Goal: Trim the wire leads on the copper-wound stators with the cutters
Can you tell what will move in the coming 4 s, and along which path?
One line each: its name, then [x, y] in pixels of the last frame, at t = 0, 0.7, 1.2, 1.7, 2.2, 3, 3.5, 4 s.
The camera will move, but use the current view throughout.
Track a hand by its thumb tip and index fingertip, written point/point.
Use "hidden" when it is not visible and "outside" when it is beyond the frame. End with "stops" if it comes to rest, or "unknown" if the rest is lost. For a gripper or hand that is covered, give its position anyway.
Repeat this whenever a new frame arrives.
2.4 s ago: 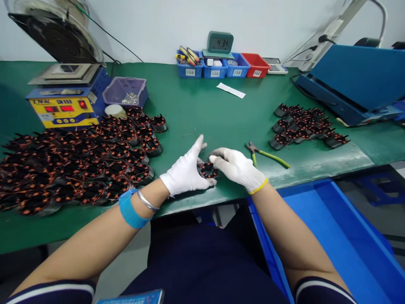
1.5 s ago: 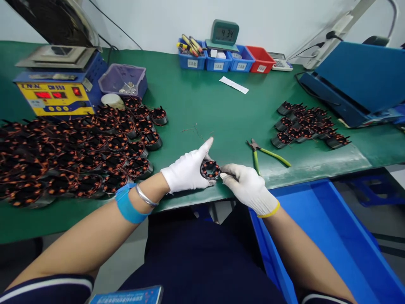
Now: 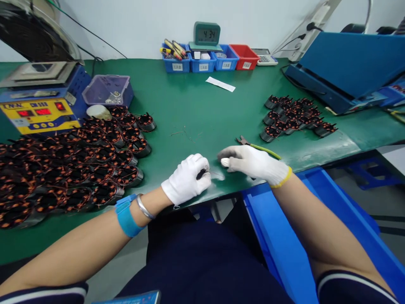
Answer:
green-handled wire cutters: [249, 146] [249, 146] [249, 146] [249, 146] [249, 146] [249, 146] [249, 146] [245, 153]
copper-wound stator: [202, 175] [200, 174] [210, 175] [209, 187] [207, 186] [203, 184] [189, 168] [183, 162]
left hand: [207, 175]/[206, 175] [208, 182]/[205, 150] [216, 191]/[214, 170] [205, 166]/[211, 188] [212, 203]/[213, 186] [211, 193]/[212, 174] [199, 174]/[193, 163] [193, 160]/[193, 163]
right hand: [216, 169]/[217, 167] [210, 174]/[211, 180] [221, 180]/[224, 187] [225, 188]/[230, 199] [221, 193]/[228, 202] [218, 183]/[215, 182] [250, 166]/[265, 142] [256, 168]/[257, 154]

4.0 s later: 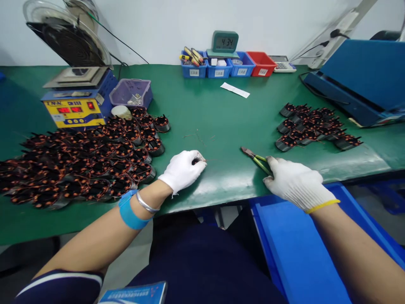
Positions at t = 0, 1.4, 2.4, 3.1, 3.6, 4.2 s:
green-handled wire cutters: [258, 160] [222, 181] [255, 157] stops
copper-wound stator: [195, 163] [194, 163] [191, 173] [282, 140] [278, 140] [278, 140]
copper-wound stator: [156, 148] [156, 148] hidden [201, 171] [203, 170] [206, 172]
left hand: [204, 162]/[203, 165] [203, 163]/[203, 168] [190, 144]/[182, 135] [200, 151]/[195, 140] [208, 181]/[206, 146] [212, 183]/[209, 145]
right hand: [268, 177]/[269, 162] [218, 193]/[213, 185] [195, 184]/[197, 160] [273, 142]/[280, 139] [226, 184]/[228, 167] [223, 170]/[218, 156]

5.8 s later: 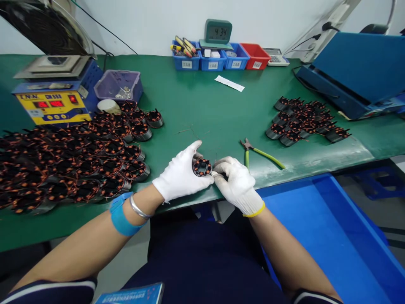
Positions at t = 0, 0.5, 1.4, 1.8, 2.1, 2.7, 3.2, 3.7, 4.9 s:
copper-wound stator: [202, 167] [202, 169] [205, 169] [205, 170] [206, 171] [209, 177] [209, 177] [209, 177] [214, 189]
left hand: [209, 176]/[199, 142] [211, 179]/[194, 134] [212, 184]/[207, 145] [210, 182]/[208, 145] [217, 178]/[216, 157] [215, 178]/[214, 175] [215, 177]/[214, 176] [213, 178]/[213, 174] [212, 165]/[212, 194]
right hand: [215, 173]/[214, 177] [207, 155]/[201, 141] [218, 176]/[222, 147] [215, 175]/[213, 174] [218, 173]/[217, 180] [222, 174]/[224, 178] [227, 167]/[225, 161] [215, 176]/[219, 183] [231, 198]/[233, 214]

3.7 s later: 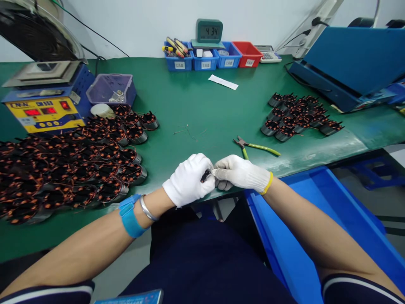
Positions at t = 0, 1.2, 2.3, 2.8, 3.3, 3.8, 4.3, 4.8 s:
green-handled wire cutters: [247, 148] [247, 148] [247, 148] [247, 148] [245, 153] [243, 149] [217, 177] [216, 172]
copper-wound stator: [206, 177] [210, 188] [194, 206] [193, 169] [190, 164] stops
left hand: [210, 177]/[210, 173] [208, 164]/[210, 193] [196, 168]/[209, 176] [200, 173]/[198, 159] [196, 162]/[195, 164] stops
right hand: [212, 175]/[216, 181] [227, 196]/[230, 211] [210, 196]/[217, 213] [236, 161]/[234, 163] [253, 169]/[254, 149] [235, 161]/[231, 145] [215, 192]/[205, 176] [213, 184]/[207, 177]

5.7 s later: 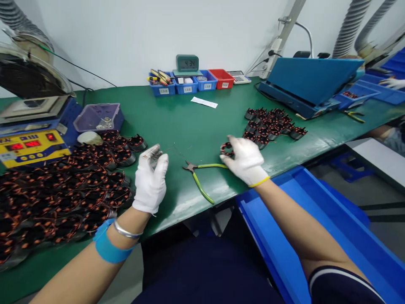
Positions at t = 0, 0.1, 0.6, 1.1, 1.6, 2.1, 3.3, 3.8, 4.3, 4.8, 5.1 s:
copper-wound stator: [227, 151] [243, 144] hidden hidden hidden hidden hidden hidden hidden hidden hidden
copper-wound stator: [125, 158] [125, 158] [125, 158] [152, 169] [181, 181] [182, 177] [185, 178] [184, 179] [186, 178] stops
left hand: [166, 156]/[159, 147] [173, 158]/[164, 149] [178, 162]/[167, 150] [155, 162]/[133, 153] [192, 192]/[181, 160] [188, 185]/[179, 154] [188, 188]/[172, 150] [187, 190]/[175, 149] [187, 190]/[179, 151] [195, 185]/[192, 176] [195, 186]/[192, 177]
right hand: [222, 156]/[227, 137] [237, 148]/[240, 136] [237, 137]/[243, 123] [195, 165]/[192, 143] [205, 191]/[210, 166] [192, 173]/[195, 179] [186, 160]/[187, 162] [197, 164]/[200, 166] [198, 182]/[196, 182] [199, 179]/[201, 183] [195, 181]/[197, 178]

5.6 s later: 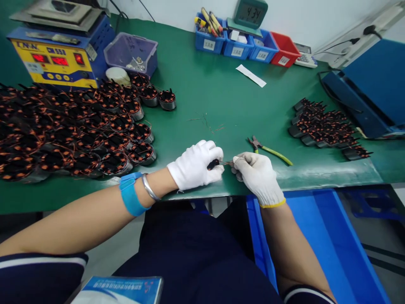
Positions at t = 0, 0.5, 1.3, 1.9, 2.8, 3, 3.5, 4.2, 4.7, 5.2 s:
green-handled wire cutters: [260, 149] [260, 149] [260, 149] [260, 149] [260, 149] [260, 149] [260, 149] [256, 152] [264, 150] [229, 175]
copper-wound stator: [213, 164] [211, 165] [212, 163] [234, 174] [232, 196] [232, 186] [218, 172] [203, 155] stops
left hand: [219, 166]/[218, 164] [219, 165]/[217, 165] [222, 166]/[220, 144] [226, 193]/[233, 181] [234, 174]/[220, 180] [242, 184]/[231, 185] [221, 180]/[234, 156] [212, 156]/[208, 157] stops
right hand: [232, 157]/[232, 166] [239, 140]/[236, 155] [223, 168]/[223, 175] [247, 179]/[241, 185] [245, 198]/[241, 211] [244, 193]/[240, 203] [232, 174]/[232, 184] [264, 177]/[269, 156] [261, 162]/[269, 138] [234, 196]/[218, 166]

